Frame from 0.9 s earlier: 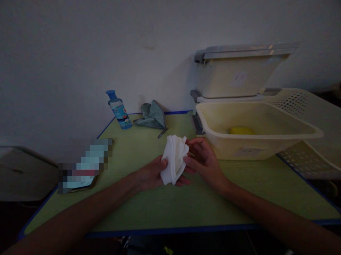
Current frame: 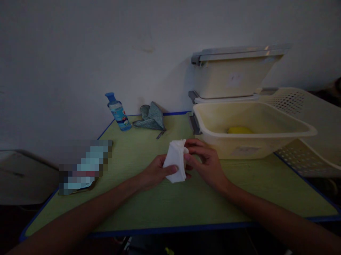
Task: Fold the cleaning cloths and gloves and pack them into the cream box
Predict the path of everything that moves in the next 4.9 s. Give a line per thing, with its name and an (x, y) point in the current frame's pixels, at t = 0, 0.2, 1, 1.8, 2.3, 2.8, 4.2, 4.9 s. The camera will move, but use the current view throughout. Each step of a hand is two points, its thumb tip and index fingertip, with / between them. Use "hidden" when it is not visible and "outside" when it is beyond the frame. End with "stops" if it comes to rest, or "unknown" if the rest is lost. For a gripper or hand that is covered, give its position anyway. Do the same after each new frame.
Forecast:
folded white gloves: (176, 161) (176, 160) (175, 157) (175, 161) (180, 167) (180, 166) (172, 148) (172, 148)
left hand: (179, 168)/(185, 161) (178, 167)/(184, 162) (182, 164)/(182, 158) (183, 169)/(183, 165) (187, 176)/(184, 174) unknown
right hand: (184, 153)/(182, 157) (184, 155)/(180, 155) (187, 152)/(183, 155) (181, 153)/(181, 149) (175, 168)/(164, 154) (181, 147)/(169, 154) (178, 151)/(179, 147) (184, 146)/(179, 147)

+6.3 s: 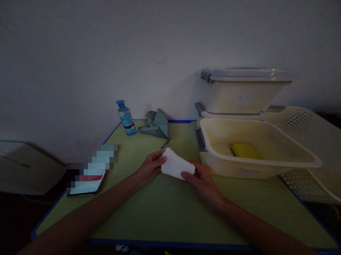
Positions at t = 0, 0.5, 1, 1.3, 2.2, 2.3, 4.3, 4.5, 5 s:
folded white gloves: (177, 165) (181, 166) (178, 169) (196, 151) (234, 138) (235, 144) hidden (231, 161) (231, 159)
left hand: (167, 157)/(169, 155) (171, 169)/(172, 159) (163, 173)/(167, 165) (182, 156)/(182, 148) (233, 167)/(238, 160) (232, 168)/(238, 161) (228, 166)/(237, 161) stops
right hand: (180, 171)/(183, 167) (184, 171)/(189, 165) (184, 171)/(186, 167) (208, 145)/(203, 143) (236, 129)/(234, 124) (236, 133)/(232, 129) unknown

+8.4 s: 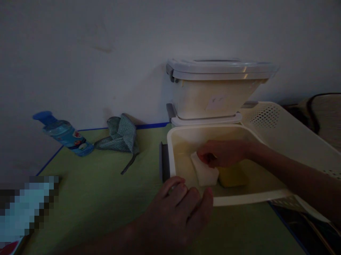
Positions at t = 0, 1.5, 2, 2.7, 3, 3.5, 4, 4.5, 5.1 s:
folded white gloves: (205, 171) (198, 166) stops
grey-green cleaning cloth: (120, 135) (120, 135) (120, 135) (122, 136) (133, 148) (138, 156) (137, 169) (129, 192) outside
left hand: (199, 203)/(208, 193) (199, 201)/(209, 192) (203, 232)/(201, 188) (140, 158)/(142, 148) (130, 178)/(140, 173) (124, 179)/(135, 173) (127, 202)/(130, 194) (91, 220)/(100, 208) outside
right hand: (214, 164)/(211, 166) (209, 150)/(209, 157) (219, 140)/(208, 144) (134, 221)/(124, 221) (149, 186)/(127, 174) (133, 185)/(131, 180) (142, 196)/(127, 191) (131, 213)/(132, 205) outside

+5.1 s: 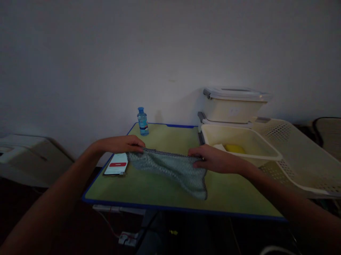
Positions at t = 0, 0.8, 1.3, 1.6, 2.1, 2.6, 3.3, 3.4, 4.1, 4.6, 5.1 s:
grey-green cleaning cloth: (172, 169) (166, 125) (170, 158) (171, 162) (170, 162) stops
left hand: (144, 152)/(137, 158) (139, 101)/(138, 101) (138, 169)/(143, 172) (146, 178)/(148, 172) (175, 143)/(179, 141) (176, 152)/(175, 142) (171, 146)/(168, 138) (171, 145)/(167, 138) (164, 143)/(159, 136) (171, 162)/(173, 152) (168, 165)/(168, 154)
right hand: (194, 166)/(192, 165) (198, 110)/(194, 108) (203, 178)/(194, 181) (204, 181)/(191, 181) (176, 140)/(174, 131) (172, 143)/(169, 140) (171, 143)/(175, 138) (174, 143)/(178, 138) (177, 143)/(182, 136) (174, 159)/(170, 151) (170, 164)/(171, 154)

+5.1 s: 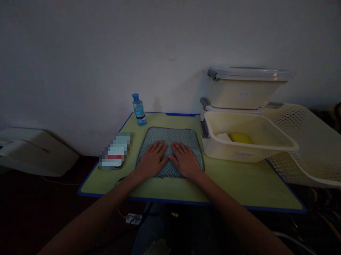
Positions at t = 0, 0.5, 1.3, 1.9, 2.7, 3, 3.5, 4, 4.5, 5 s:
grey-green cleaning cloth: (170, 151) (168, 152) (169, 154) (171, 157) (172, 171) (171, 173) (171, 174) (168, 174) (168, 165) (169, 163)
left hand: (168, 157)/(167, 145) (159, 158)/(158, 145) (158, 165)/(161, 149) (161, 192)/(165, 168) (144, 199)/(162, 185) (130, 201)/(157, 189) (124, 204)/(145, 195) (119, 182)/(129, 181) (144, 150)/(142, 155) (147, 144)/(144, 150)
right hand: (169, 156)/(171, 145) (175, 159)/(177, 146) (182, 164)/(182, 148) (181, 192)/(178, 167) (193, 206)/(179, 184) (196, 203)/(180, 187) (209, 212)/(191, 200) (207, 184)/(207, 192) (199, 155)/(197, 158) (199, 151)/(197, 154)

